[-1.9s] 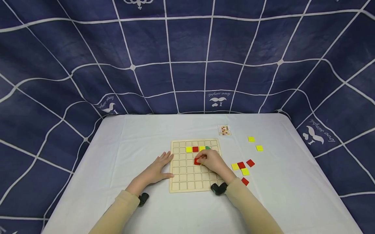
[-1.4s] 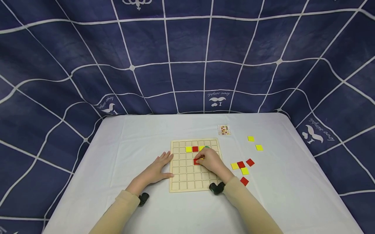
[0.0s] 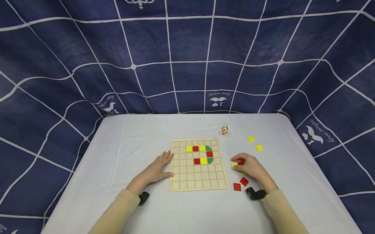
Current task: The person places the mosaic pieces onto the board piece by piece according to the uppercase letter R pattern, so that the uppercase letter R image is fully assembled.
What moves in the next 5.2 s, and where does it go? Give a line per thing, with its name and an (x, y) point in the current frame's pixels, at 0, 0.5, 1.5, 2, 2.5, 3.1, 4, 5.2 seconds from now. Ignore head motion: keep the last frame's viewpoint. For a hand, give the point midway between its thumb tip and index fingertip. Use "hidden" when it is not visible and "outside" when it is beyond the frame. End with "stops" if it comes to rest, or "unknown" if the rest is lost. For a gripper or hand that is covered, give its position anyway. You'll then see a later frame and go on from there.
yellow square tile: (234, 164) (236, 166) (214, 156) (195, 156) (190, 160) stops
right hand: (231, 166) (233, 170) (210, 158) (193, 157) (188, 161) (187, 162) (224, 152) (248, 166)

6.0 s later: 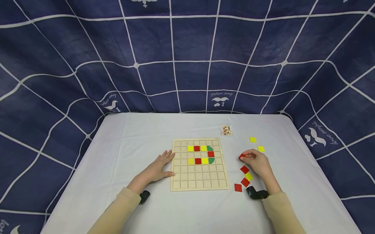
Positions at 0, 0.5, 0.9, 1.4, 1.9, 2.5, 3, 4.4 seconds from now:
red square tile: (243, 157) (219, 150) (200, 150) (192, 154) stops
right hand: (241, 159) (216, 152) (199, 152) (190, 153) (188, 155) (189, 155) (205, 152) (243, 171)

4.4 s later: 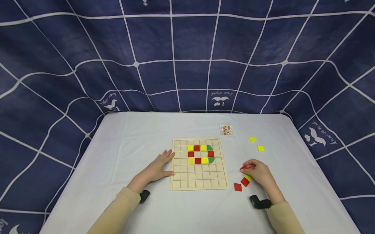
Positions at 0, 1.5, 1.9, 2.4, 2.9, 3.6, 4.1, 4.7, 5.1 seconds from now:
red square tile: (245, 167) (201, 167) (192, 166) stops
right hand: (243, 171) (197, 167) (189, 167) (188, 169) (190, 168) (225, 165) (247, 175) (251, 176) (248, 178)

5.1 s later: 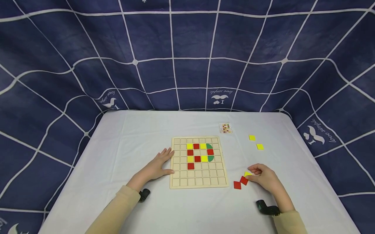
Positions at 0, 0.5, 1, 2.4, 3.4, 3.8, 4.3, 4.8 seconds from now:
yellow square tile: (248, 174) (248, 175) (242, 170) (191, 173) stops
right hand: (248, 176) (247, 178) (240, 175) (189, 175) (192, 174) (216, 173) (244, 179) (244, 183)

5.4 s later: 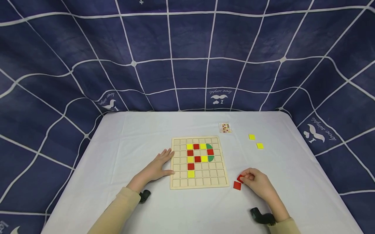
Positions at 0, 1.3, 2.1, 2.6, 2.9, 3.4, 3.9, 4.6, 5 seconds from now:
red square tile: (241, 178) (193, 180) stops
yellow square tile: (260, 146) (260, 146) (260, 146) (260, 146) (260, 146) (260, 146) (259, 145) (259, 145) (252, 142)
right hand: (241, 181) (191, 182) (189, 184) (190, 182) (207, 168) (254, 147) (264, 146) (260, 149) (251, 146)

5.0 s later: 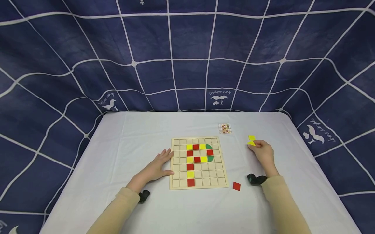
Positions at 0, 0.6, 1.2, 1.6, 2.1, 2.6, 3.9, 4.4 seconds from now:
yellow square tile: (251, 143) (211, 156) (198, 166) stops
right hand: (251, 146) (211, 156) (197, 167) (197, 167) (196, 167) (204, 164) (233, 191) (232, 183)

